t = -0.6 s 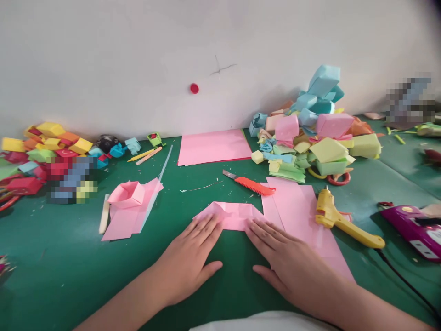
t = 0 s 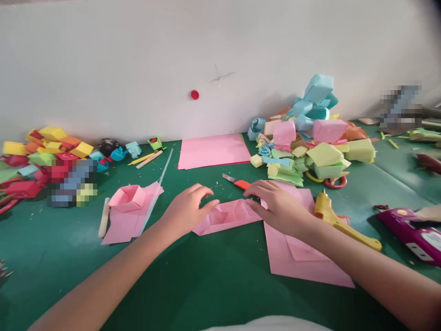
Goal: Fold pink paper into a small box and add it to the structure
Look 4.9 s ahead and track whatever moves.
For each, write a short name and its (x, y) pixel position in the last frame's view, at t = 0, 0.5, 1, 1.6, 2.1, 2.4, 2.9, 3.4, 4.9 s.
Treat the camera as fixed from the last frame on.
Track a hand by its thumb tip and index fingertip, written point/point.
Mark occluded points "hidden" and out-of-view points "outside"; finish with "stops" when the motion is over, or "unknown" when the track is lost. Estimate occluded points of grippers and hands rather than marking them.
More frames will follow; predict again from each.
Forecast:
folded pink origami paper: (228, 217) (228, 223) (231, 227) (230, 227) (230, 221) (230, 219) (230, 220) (230, 220) (227, 215)
left hand: (215, 201)/(212, 199) (215, 215)/(221, 215) (210, 229)/(223, 228) (210, 223)/(224, 217) (211, 233)/(225, 227) (218, 226)/(226, 213) (220, 233)/(228, 221) (217, 237)/(228, 237) (215, 237)/(227, 231)
right hand: (248, 200)/(246, 197) (241, 208)/(238, 212) (253, 219)/(239, 224) (250, 211)/(239, 213) (252, 241)/(241, 232) (243, 216)/(233, 213) (244, 219)/(234, 218) (250, 230)/(243, 238) (243, 214)/(236, 217)

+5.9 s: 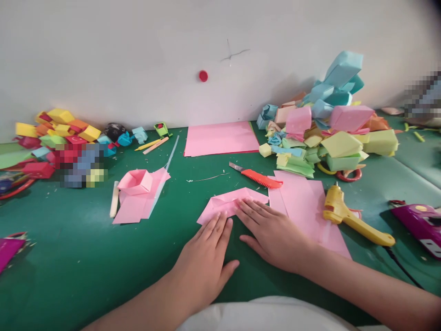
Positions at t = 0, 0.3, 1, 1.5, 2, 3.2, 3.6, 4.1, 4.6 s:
folded pink origami paper: (232, 203) (232, 202) (237, 223) (246, 222) (247, 229) (249, 235) (247, 239) (244, 231) (238, 223)
left hand: (237, 258)/(234, 223) (224, 247)/(229, 225) (233, 216)/(229, 203) (236, 218)/(244, 220) (235, 229)/(253, 226) (227, 250)/(246, 246) (227, 259)/(243, 242) (217, 257)/(234, 236) (220, 220)/(230, 209)
right hand: (242, 234)/(235, 211) (258, 231)/(252, 206) (267, 212)/(260, 219) (260, 211)/(248, 203) (265, 215)/(255, 223) (281, 219)/(259, 229) (260, 243)/(242, 225) (272, 235)/(256, 211) (257, 210)/(252, 211)

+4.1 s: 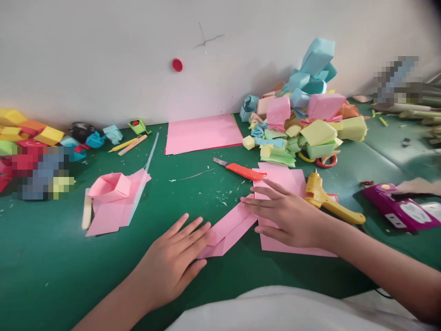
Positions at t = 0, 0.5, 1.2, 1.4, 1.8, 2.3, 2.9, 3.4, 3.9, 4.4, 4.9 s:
folded pink origami paper: (230, 228) (223, 221) (221, 224) (222, 224) (220, 227) (223, 217) (229, 217) (230, 218) (233, 213) stops
left hand: (204, 258)/(219, 235) (204, 220)/(214, 208) (206, 223)/(220, 209) (213, 233)/(221, 211) (226, 248)/(219, 210) (207, 222)/(218, 201) (203, 213)/(211, 219) (203, 206)/(211, 210) (209, 189)/(213, 197) (210, 187)/(198, 171) (209, 188)/(206, 176)
right hand: (258, 228)/(241, 207) (241, 206)/(237, 207) (236, 230)/(223, 204) (235, 230)/(223, 204) (234, 233)/(222, 206) (239, 213)/(230, 207) (239, 209)/(229, 201) (229, 199)/(220, 200) (238, 197)/(228, 195) (239, 195)/(234, 196) (234, 192)/(227, 194)

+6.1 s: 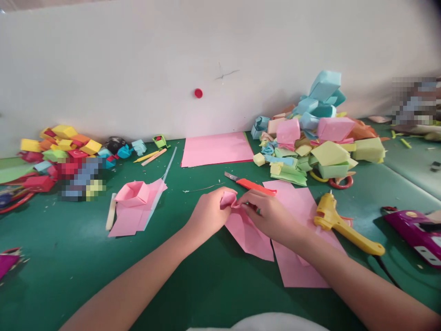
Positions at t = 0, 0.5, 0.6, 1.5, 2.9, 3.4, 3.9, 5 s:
folded pink origami paper: (246, 229) (242, 235) (241, 235) (252, 234) (263, 235) (250, 240) (256, 240) (246, 240)
left hand: (229, 206)/(236, 205) (231, 209)/(230, 215) (230, 208)/(232, 215) (233, 212)/(239, 205) (238, 213)/(238, 220) (235, 214)/(231, 217) (238, 216)/(236, 218) (233, 213)/(239, 220)
right hand: (245, 205)/(238, 209) (243, 210)/(238, 214) (244, 209)/(237, 213) (243, 210)/(247, 204) (253, 208)/(263, 211) unknown

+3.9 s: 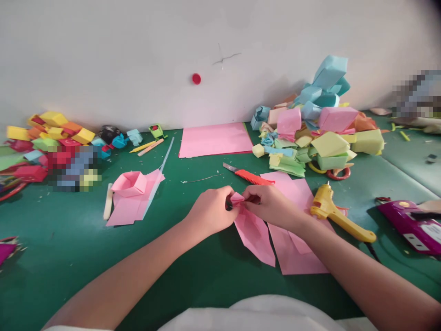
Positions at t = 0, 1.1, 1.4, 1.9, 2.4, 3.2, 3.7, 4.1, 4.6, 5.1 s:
folded pink origami paper: (252, 229) (243, 229) (243, 228) (246, 229) (247, 233) (247, 236) (248, 236) (247, 230) (253, 219) (248, 215)
left hand: (235, 206)/(233, 208) (230, 203)/(236, 210) (233, 200)/(237, 208) (234, 201)/(235, 205) (237, 208)/(241, 211) (230, 208)/(234, 215) (231, 209)/(228, 220) (232, 207)/(233, 206) (234, 204)/(239, 198) (240, 222)/(238, 205)

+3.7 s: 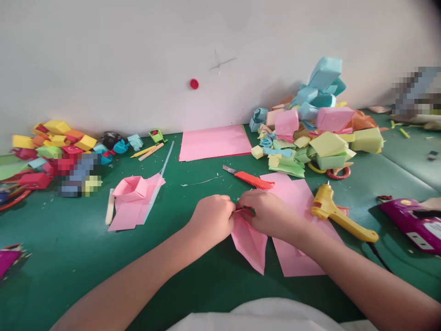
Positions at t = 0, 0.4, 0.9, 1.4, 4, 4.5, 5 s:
folded pink origami paper: (249, 238) (248, 232) (254, 221) (248, 217) (231, 204) (223, 199) (225, 202)
left hand: (231, 211)/(229, 223) (232, 209)/(233, 208) (234, 206)/(239, 200) (240, 224)/(238, 207) (226, 226)/(225, 230) (226, 222)/(225, 224) (224, 222)/(220, 230)
right hand: (247, 210)/(243, 217) (250, 204)/(244, 213) (250, 202)/(237, 191) (248, 208)/(233, 177) (283, 289)/(268, 310) (241, 215)/(259, 227) (237, 219)/(249, 228)

